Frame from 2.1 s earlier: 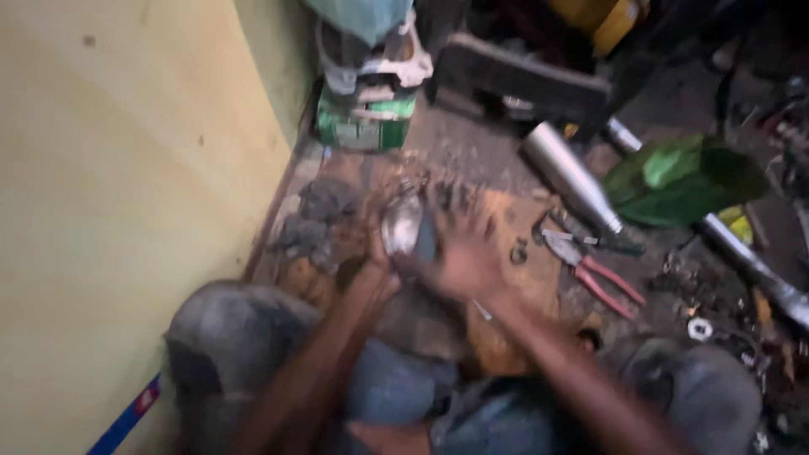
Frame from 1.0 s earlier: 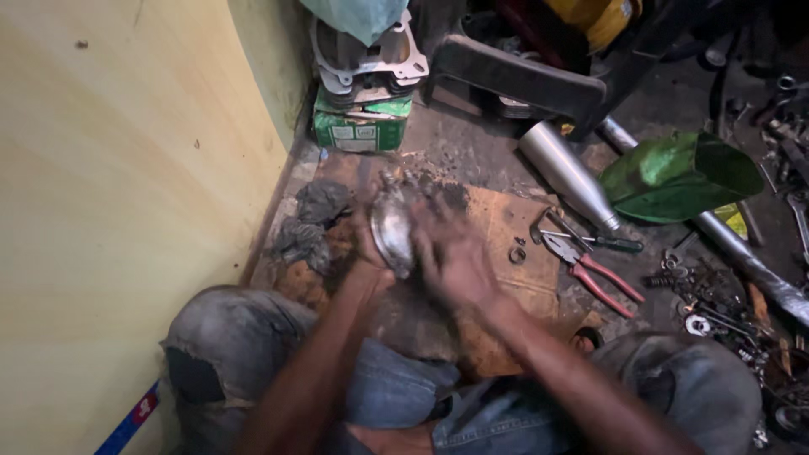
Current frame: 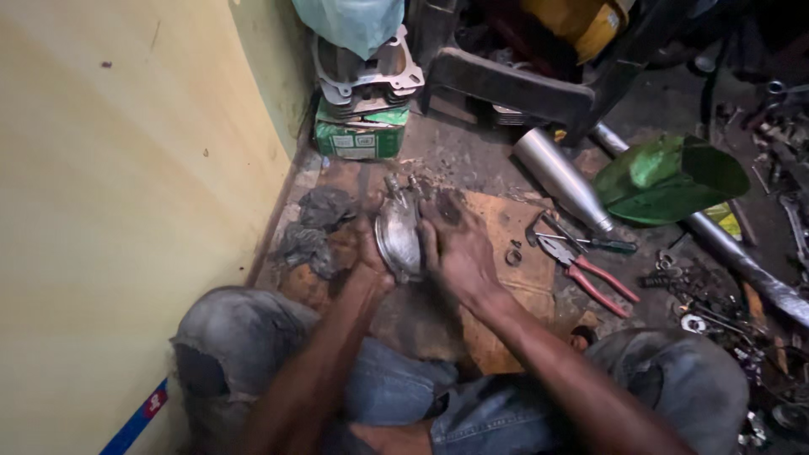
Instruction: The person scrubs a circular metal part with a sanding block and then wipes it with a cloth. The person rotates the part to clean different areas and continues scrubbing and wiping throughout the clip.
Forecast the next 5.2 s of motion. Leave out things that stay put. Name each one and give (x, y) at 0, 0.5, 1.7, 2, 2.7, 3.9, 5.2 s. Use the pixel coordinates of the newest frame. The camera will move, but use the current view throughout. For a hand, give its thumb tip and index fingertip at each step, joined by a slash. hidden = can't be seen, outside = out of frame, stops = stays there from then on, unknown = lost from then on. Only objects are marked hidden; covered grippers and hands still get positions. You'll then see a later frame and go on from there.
round silver metal cover: (399, 235) (399, 235) (388, 227) (395, 226) (375, 219) (380, 220) (415, 244)
blue-grey sanding block: (430, 212) hidden (413, 233) (391, 234) (425, 210) (438, 207) hidden
left hand: (362, 201)/(405, 196) (374, 198)/(404, 195) (344, 197)/(381, 190) (348, 201)/(379, 191) (326, 200)/(369, 187) (328, 221)/(372, 200) (348, 218)/(388, 262)
right hand: (425, 226)/(426, 205) (429, 225)/(429, 210) (421, 265)/(409, 256) (397, 266)/(380, 238) (427, 241)/(418, 206) (426, 231)/(426, 197) (447, 240)/(424, 216)

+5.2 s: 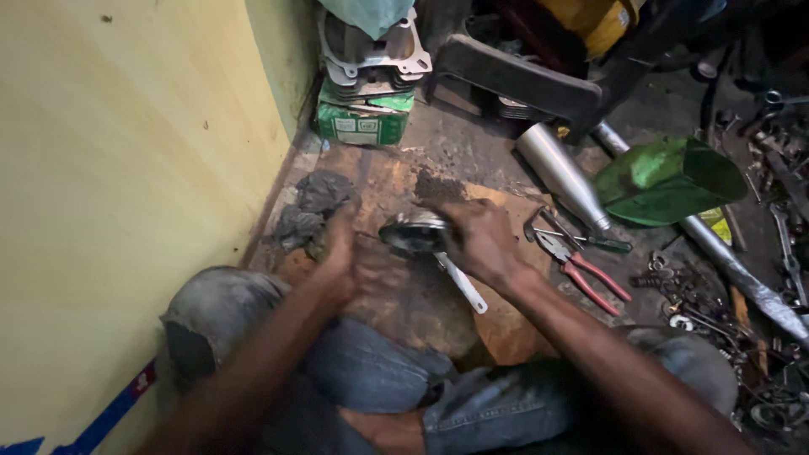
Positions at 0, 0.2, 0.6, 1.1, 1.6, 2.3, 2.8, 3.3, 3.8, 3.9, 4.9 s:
round silver metal cover: (416, 234) (419, 242) (428, 236) (435, 233) (429, 223) (430, 230) (443, 226) (432, 244) (446, 225) (445, 227) (438, 232)
blue-grey sanding block: hidden hidden hidden (450, 210) (445, 214) (449, 205) (473, 199) (444, 218) (475, 195) (482, 205) (469, 207)
left hand: (349, 205)/(387, 252) (415, 266)/(398, 205) (424, 247)/(426, 216) (447, 235)/(444, 206) (435, 230)/(435, 189) (429, 237)/(431, 209) (432, 235)/(432, 214) (434, 242)/(434, 225) (426, 242)/(419, 236) (430, 242)/(419, 236) (424, 246)/(434, 219)
right hand: (449, 231)/(426, 207) (438, 244)/(422, 218) (455, 234)/(446, 214) (446, 248)/(434, 206) (443, 269)/(427, 215) (454, 249)/(444, 217) (479, 230)/(465, 200) (446, 265)/(423, 228) (470, 234)/(462, 212) (472, 244)/(474, 201) (461, 246)/(453, 226)

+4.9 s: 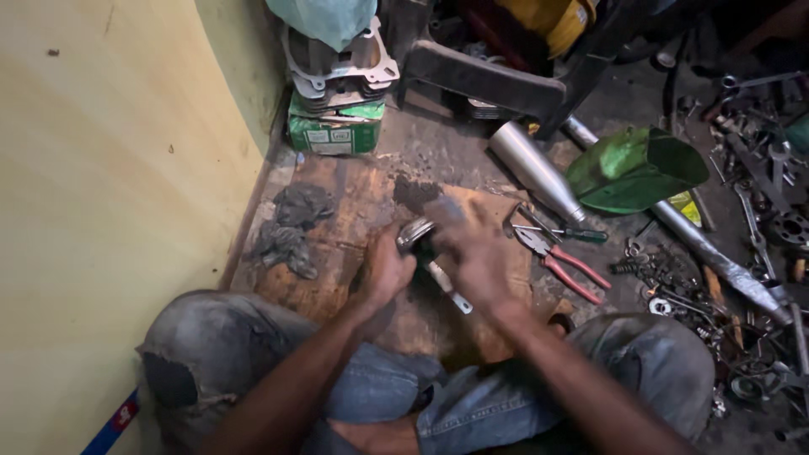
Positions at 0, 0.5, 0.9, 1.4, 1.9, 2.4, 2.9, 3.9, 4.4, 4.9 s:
round silver metal cover: (417, 236) (426, 226) (418, 237) (421, 232) (396, 235) (397, 226) (387, 250) stops
blue-grey sanding block: (445, 211) (407, 222) (439, 213) (452, 204) (418, 225) (414, 209) (438, 230) (388, 237) stops
left hand: (404, 252)/(412, 224) (409, 254)/(400, 242) (403, 252)/(407, 227) (400, 248)/(405, 221) (380, 224)/(384, 203) (385, 207)/(403, 205) (387, 214)/(388, 213) (379, 213)/(389, 216) (379, 215)/(395, 217) (385, 215)/(400, 218)
right hand: (440, 250)/(430, 231) (427, 270)/(410, 238) (441, 258)/(435, 233) (455, 228)/(444, 203) (417, 248)/(402, 221) (410, 243)/(403, 211) (428, 229)/(424, 214) (411, 261)/(387, 238) (410, 255)/(385, 236) (417, 262)/(382, 249)

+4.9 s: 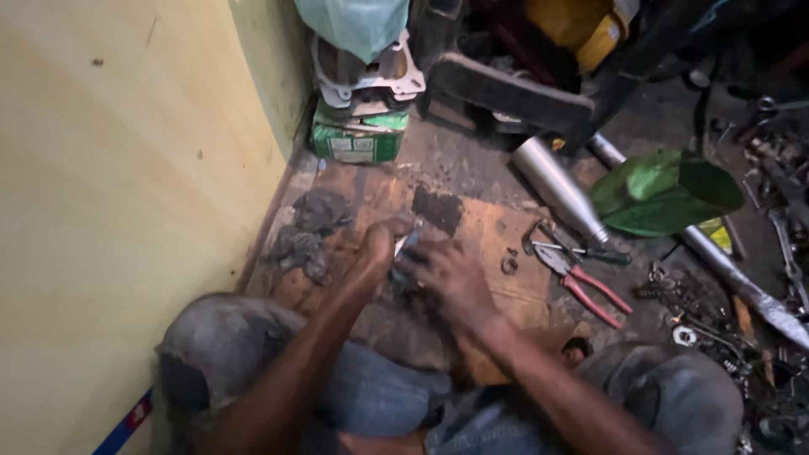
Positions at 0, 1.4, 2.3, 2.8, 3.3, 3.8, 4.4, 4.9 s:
blue-grey sanding block: (410, 246) (430, 242) (441, 226) (437, 227) (435, 229) (439, 227) (470, 223) (452, 230)
right hand: (437, 274)/(402, 260) (429, 258)/(438, 248) (435, 257)/(430, 234) (444, 265)/(440, 239) (443, 258)/(438, 240) (434, 270)/(438, 235) (475, 231)/(458, 218) (446, 239)/(438, 223)

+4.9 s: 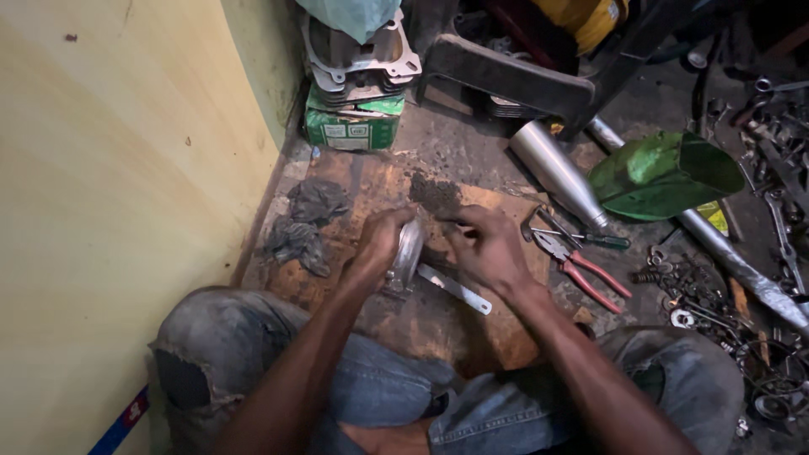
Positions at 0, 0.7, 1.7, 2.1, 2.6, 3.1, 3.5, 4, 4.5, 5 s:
blue-grey sanding block: (453, 221) (411, 238) (438, 230) (438, 229) (435, 224) (413, 222) (441, 192) (464, 222) (457, 228) (442, 219)
left hand: (409, 208)/(420, 210) (388, 191)/(385, 197) (392, 192)/(419, 214) (384, 191)/(406, 223) (386, 187)/(401, 215) (376, 180)/(383, 203) (393, 190)/(395, 225) (395, 195)/(410, 224) (395, 195)/(409, 219) (396, 188)/(411, 210)
right hand: (447, 230)/(439, 214) (430, 261)/(414, 236) (451, 241)/(441, 234) (450, 239)/(437, 223) (460, 237)/(440, 221) (435, 240)/(412, 219) (470, 227)/(447, 189) (463, 233)/(454, 212) (453, 239)/(444, 210) (442, 236)/(437, 209)

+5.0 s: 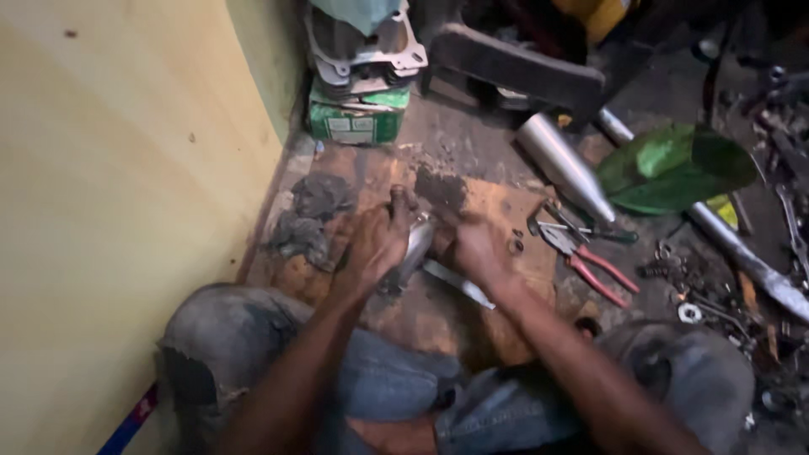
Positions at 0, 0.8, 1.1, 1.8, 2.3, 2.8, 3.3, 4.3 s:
round silver metal cover: (412, 254) (409, 259) (405, 261) (401, 265) (401, 263) (456, 319) stops
blue-grey sanding block: (445, 220) (441, 222) (415, 217) (422, 225) (428, 221) (462, 236) (491, 249) (491, 249)
dirty grey rag: (311, 219) (311, 219) (311, 219) (345, 219) (372, 219) (393, 206) (420, 229) (507, 211)
left hand: (399, 189)/(413, 211) (400, 193)/(408, 223) (382, 187)/(406, 198) (351, 192)/(338, 173) (372, 179)/(372, 175) (370, 170)/(390, 169) (370, 162)/(435, 157) (482, 193)/(494, 198)
right hand: (445, 237)/(440, 210) (454, 238)/(431, 209) (432, 243)/(414, 220) (435, 239)/(418, 219) (429, 233)/(423, 216) (458, 218)/(472, 182) (411, 219)/(413, 193) (485, 204)/(469, 187)

